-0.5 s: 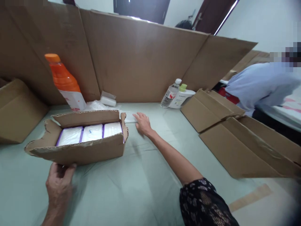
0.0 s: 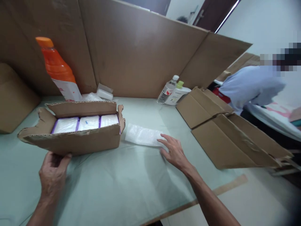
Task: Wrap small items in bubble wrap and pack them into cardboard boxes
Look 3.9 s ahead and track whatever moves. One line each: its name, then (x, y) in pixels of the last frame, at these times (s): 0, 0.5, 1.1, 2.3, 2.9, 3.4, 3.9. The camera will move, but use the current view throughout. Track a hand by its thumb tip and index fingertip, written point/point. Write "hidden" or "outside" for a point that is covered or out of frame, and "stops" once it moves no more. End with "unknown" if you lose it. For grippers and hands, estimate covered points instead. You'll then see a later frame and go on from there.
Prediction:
small open cardboard box with purple and white packs: (78, 131) (93, 124) (99, 119) (99, 119) (99, 119) (104, 124) (103, 124)
clear bubble wrap sheet: (145, 136) (149, 138) (149, 148) (115, 204) (115, 199) (115, 199) (118, 200)
left hand: (71, 153)/(63, 152) (81, 140)/(75, 137) (94, 163)/(88, 154) (91, 197)/(102, 187) (80, 135)/(66, 122) (84, 149)/(67, 137) (90, 203)/(97, 189)
right hand: (161, 145)/(157, 140) (119, 142)/(119, 126) (140, 149)/(138, 148) (119, 189)/(113, 178) (122, 141)/(126, 126) (131, 137)/(132, 127) (151, 187)/(143, 177)

